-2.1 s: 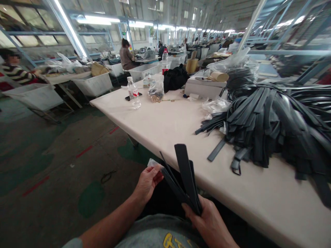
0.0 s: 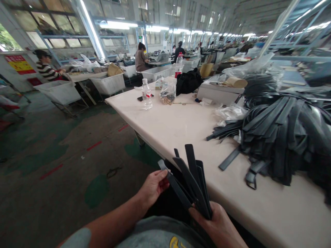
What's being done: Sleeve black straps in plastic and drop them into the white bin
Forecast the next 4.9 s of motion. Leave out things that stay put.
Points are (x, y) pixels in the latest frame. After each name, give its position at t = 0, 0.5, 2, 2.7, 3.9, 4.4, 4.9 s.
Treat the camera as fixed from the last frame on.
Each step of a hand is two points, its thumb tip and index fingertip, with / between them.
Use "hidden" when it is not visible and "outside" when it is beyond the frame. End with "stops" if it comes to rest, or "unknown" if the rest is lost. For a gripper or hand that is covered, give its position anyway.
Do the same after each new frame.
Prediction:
bundle of black straps: (198, 189) (204, 188) hidden outside hidden hidden hidden
clear plastic sleeve: (163, 167) (169, 171) (155, 172) (255, 243) hidden hidden hidden
left hand: (171, 174)/(171, 176) (175, 178)/(174, 180) (158, 151)/(161, 148) outside unknown

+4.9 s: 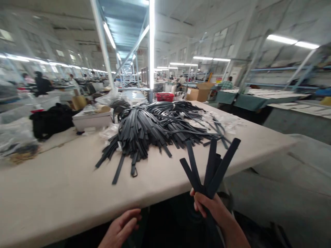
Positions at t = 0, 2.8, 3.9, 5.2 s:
bundle of black straps: (207, 180) (151, 180) (141, 177) hidden
clear plastic sleeve: hidden (108, 158) (113, 199) (116, 205)
left hand: (136, 218)/(141, 213) (106, 169)/(106, 173) (118, 210)/(120, 218) (123, 211)/(129, 213)
right hand: (194, 191)/(190, 194) (141, 187)/(138, 204) (127, 197)/(127, 207) unknown

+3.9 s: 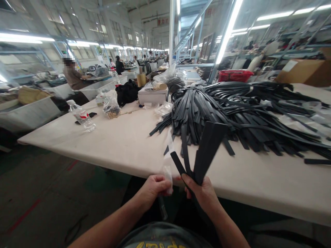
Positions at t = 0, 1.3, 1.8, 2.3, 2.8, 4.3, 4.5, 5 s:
bundle of black straps: (198, 164) hidden hidden (145, 200) (139, 194) (153, 178) (172, 176) (166, 191)
clear plastic sleeve: (168, 169) (172, 176) (166, 174) (101, 217) (107, 192) (129, 185) (132, 187) (140, 190)
left hand: (172, 181)/(172, 188) (178, 185)/(182, 190) (177, 194)/(184, 193) (119, 212)/(121, 207) (118, 201)/(122, 200) (144, 195)/(147, 195) (138, 189)/(140, 192) (136, 185)/(141, 181)

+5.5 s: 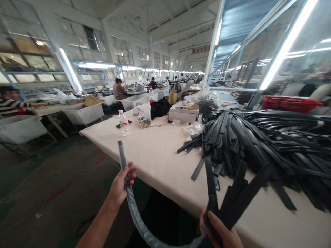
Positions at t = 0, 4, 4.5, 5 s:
bundle of black straps: (223, 205) (219, 201) (212, 196) (230, 230)
left hand: (128, 168)/(131, 164) outside/(252, 245) (232, 208)/(232, 202) outside

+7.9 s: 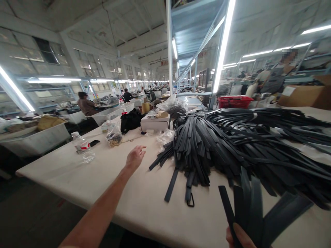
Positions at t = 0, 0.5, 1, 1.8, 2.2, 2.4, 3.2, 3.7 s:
bundle of black straps: hidden hidden (253, 224) (184, 229) (200, 206) (198, 202) outside outside
clear plastic sleeve: hidden (163, 141) (159, 150) (163, 147) (178, 231) (178, 228) (171, 181) (169, 194)
left hand: (144, 151)/(145, 151) (162, 145)/(160, 145) (158, 171)/(157, 170) (163, 157)/(163, 160) (170, 214)/(169, 219) outside (164, 194)/(166, 199) (167, 195)/(168, 199)

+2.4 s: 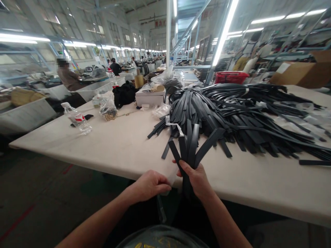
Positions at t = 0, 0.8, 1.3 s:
bundle of black straps: (190, 155) (198, 182) (196, 181)
clear plastic sleeve: (173, 172) (168, 143) (167, 152)
left hand: (169, 189)/(169, 194) (162, 152)/(164, 155) (165, 153)/(165, 156)
right hand: (180, 160)/(175, 161) (185, 189)/(183, 200) (183, 186)/(182, 197)

